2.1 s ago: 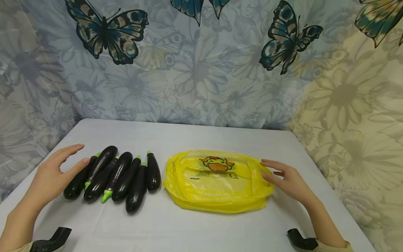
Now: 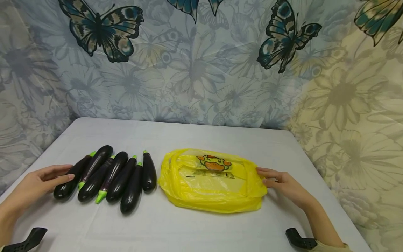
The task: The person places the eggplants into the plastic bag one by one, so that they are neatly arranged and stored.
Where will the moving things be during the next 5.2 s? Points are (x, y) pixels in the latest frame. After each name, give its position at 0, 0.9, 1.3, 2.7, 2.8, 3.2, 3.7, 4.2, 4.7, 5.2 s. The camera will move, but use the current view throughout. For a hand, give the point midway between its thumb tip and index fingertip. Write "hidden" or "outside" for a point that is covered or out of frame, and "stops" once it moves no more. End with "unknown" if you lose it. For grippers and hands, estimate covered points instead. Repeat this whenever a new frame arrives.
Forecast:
dark purple eggplant: (72, 178) (69, 170) (73, 168) (134, 169) (143, 171) (165, 177) (185, 178) (217, 180) (232, 178) (237, 181)
left hand: (75, 171) (72, 166) (75, 163) (136, 161) (146, 163) (169, 169) (190, 172) (222, 173) (236, 172) (243, 175)

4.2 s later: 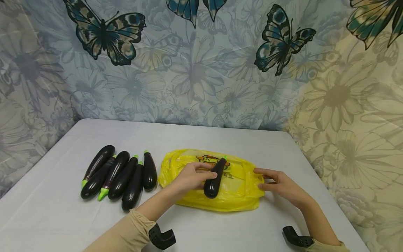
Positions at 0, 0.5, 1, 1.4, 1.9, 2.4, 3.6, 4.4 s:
dark purple eggplant: (215, 177) (229, 176) (234, 180) (238, 182) (241, 182) stops
left hand: (220, 172) (234, 171) (241, 174) (244, 176) (247, 179) (247, 180) (247, 179) (243, 182)

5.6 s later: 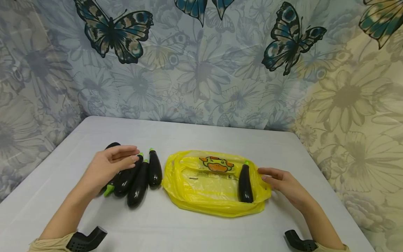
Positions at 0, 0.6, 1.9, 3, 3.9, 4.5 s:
dark purple eggplant: (111, 148) (111, 148) (111, 148) (111, 148) (111, 148) (102, 160)
left hand: (140, 153) (87, 150) (96, 150) (99, 151) (102, 152) (108, 153)

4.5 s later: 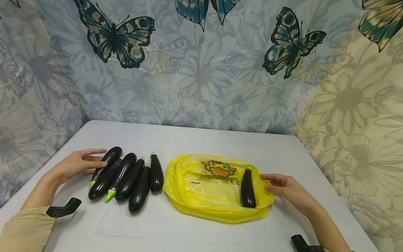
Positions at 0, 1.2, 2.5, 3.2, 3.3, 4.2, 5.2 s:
dark purple eggplant: (106, 164) (101, 157) (113, 150) (127, 154) (133, 154) (214, 179) (233, 180)
left hand: (109, 157) (102, 149) (112, 144) (128, 146) (134, 147) (217, 171) (238, 171)

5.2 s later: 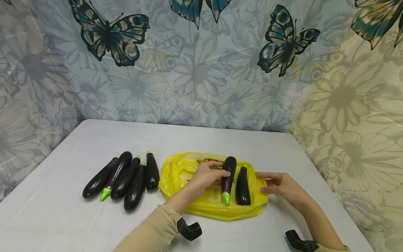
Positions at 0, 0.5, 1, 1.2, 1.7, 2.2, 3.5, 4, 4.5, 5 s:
left hand: (233, 169) (239, 172) stops

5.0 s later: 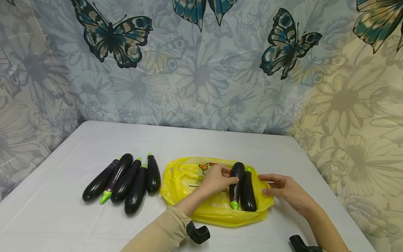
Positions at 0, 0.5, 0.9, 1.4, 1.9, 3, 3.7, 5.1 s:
left hand: (241, 177) (241, 177) (241, 174) (168, 165) (94, 160) (92, 175) (97, 178) (95, 175)

